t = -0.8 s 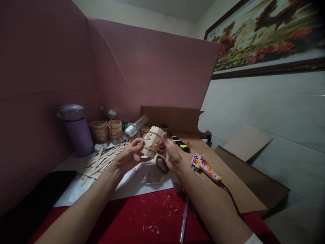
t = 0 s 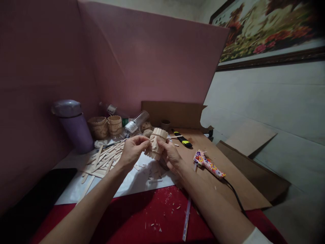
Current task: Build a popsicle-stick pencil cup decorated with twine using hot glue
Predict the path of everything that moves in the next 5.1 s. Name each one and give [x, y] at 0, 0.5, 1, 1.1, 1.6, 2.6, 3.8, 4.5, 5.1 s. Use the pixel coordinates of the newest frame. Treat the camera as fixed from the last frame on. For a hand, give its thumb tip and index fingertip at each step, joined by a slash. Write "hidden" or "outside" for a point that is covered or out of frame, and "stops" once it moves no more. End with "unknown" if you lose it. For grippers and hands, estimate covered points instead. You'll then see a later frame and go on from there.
left hand: [153, 141]/[150, 144] [151, 142]/[149, 144] [152, 147]/[153, 146] [152, 147]/[153, 146] [152, 147]/[152, 148] [154, 147]/[151, 148] [154, 148]/[150, 149] [156, 146]/[147, 135] [156, 145]/[149, 135]
right hand: [156, 137]/[156, 136] [156, 138]/[157, 136] [157, 137]/[157, 136] [156, 137]/[157, 136] [156, 139]/[157, 137] [155, 139]/[154, 138] [154, 140]/[154, 139] [157, 138]/[154, 136] [155, 138]/[150, 138]

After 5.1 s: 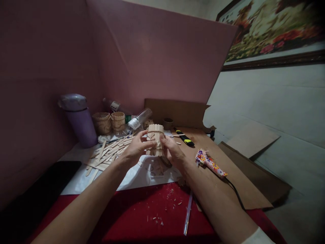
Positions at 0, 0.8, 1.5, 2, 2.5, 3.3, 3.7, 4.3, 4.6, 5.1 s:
left hand: [159, 141]/[152, 132] [159, 142]/[152, 131] [157, 140]/[149, 131] [154, 134]/[151, 132] [157, 139]/[149, 132] [157, 136]/[151, 132] [158, 137]/[150, 131] [155, 135]/[151, 130] [158, 138]/[152, 130] [156, 139]/[151, 131]
right hand: [159, 134]/[153, 134] [155, 141]/[152, 137] [155, 143]/[152, 131] [156, 146]/[153, 131] [154, 148]/[152, 133] [153, 144]/[154, 131] [154, 145]/[154, 134] stops

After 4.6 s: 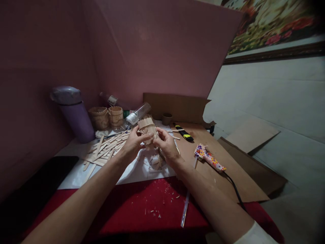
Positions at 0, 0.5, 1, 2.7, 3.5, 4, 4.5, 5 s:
popsicle-stick cup with twine bands: [148, 133] [147, 132] [147, 133] [148, 140] stops
gold-handled scissors: [162, 152] [162, 152] [162, 152] [162, 152] [163, 149] [171, 145] [165, 159] [163, 158]
left hand: [155, 133]/[150, 125] [154, 134]/[149, 126] [154, 134]/[150, 127] [153, 132]/[150, 130] [152, 132]/[149, 134] [149, 130]/[149, 131] stops
right hand: [153, 140]/[153, 128] [154, 139]/[152, 127] [154, 138]/[153, 126] [154, 134]/[155, 135] [165, 146]/[166, 145] [162, 147]/[167, 142] [159, 157]/[159, 161] [154, 156]/[155, 158]

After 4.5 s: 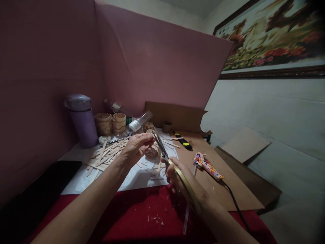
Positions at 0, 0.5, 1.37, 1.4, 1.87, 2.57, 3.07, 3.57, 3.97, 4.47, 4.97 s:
gold-handled scissors: [170, 165] [169, 164] [167, 163] [167, 163] [165, 163] [165, 165] [168, 164] [177, 151] [180, 147] stops
small petal-shaped wood piece: [153, 137] [154, 137] [155, 138] [155, 138] [155, 139] [157, 140] [157, 141] [162, 144] [165, 150] [166, 151] [157, 144]
left hand: [155, 136]/[153, 137] [157, 136]/[154, 137] [158, 137]/[154, 138] [158, 137]/[154, 138] [159, 137]/[155, 140] [161, 139]/[157, 142] [161, 139]/[157, 141] [163, 145]/[161, 142] [166, 151]/[164, 149] [168, 150]/[164, 153] [161, 144]/[156, 146]
right hand: [166, 163]/[163, 167] [162, 162]/[159, 164] [161, 159]/[158, 163] [161, 159]/[159, 163] [158, 160]/[157, 164] [154, 163]/[156, 165] [158, 161]/[160, 166] [164, 155]/[168, 148] [165, 149]/[172, 142] [165, 149]/[173, 144] [174, 153]/[177, 149]

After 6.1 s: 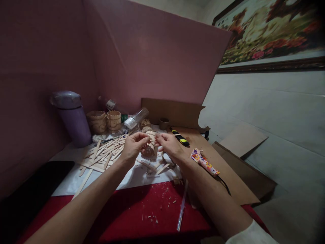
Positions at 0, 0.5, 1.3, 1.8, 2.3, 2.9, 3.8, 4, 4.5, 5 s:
popsicle-stick cup with twine bands: [149, 144] [152, 141] [153, 138] [159, 140] [160, 144] [159, 144] [152, 138] [151, 137] [152, 136] [149, 135]
small petal-shaped wood piece: [149, 138] [153, 138] [159, 137] [158, 142] [159, 141] [160, 140] [154, 140] stops
left hand: [155, 138]/[150, 140] [153, 138]/[149, 138] [156, 143]/[153, 138] [157, 140]/[157, 140] [160, 144]/[159, 143] [160, 147]/[158, 143] [154, 141]/[150, 140] [153, 141]/[150, 139] [155, 139]/[153, 137] [153, 138]/[148, 134]
right hand: [154, 134]/[153, 141] [155, 137]/[158, 141] [160, 137]/[159, 139] [160, 142]/[159, 144] [165, 146]/[162, 148] [165, 143]/[160, 144] [160, 144]/[154, 142] [161, 144]/[154, 141] [160, 146]/[151, 141] [160, 143]/[156, 142]

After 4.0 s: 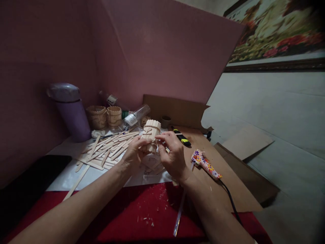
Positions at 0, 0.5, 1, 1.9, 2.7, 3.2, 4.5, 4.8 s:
left hand: [152, 139]/[150, 138] [155, 138]/[152, 136] [153, 137]/[148, 133] [154, 137]/[149, 133] [156, 138]/[149, 133] [156, 138]/[150, 134] [154, 140]/[145, 129] [153, 139]/[146, 130]

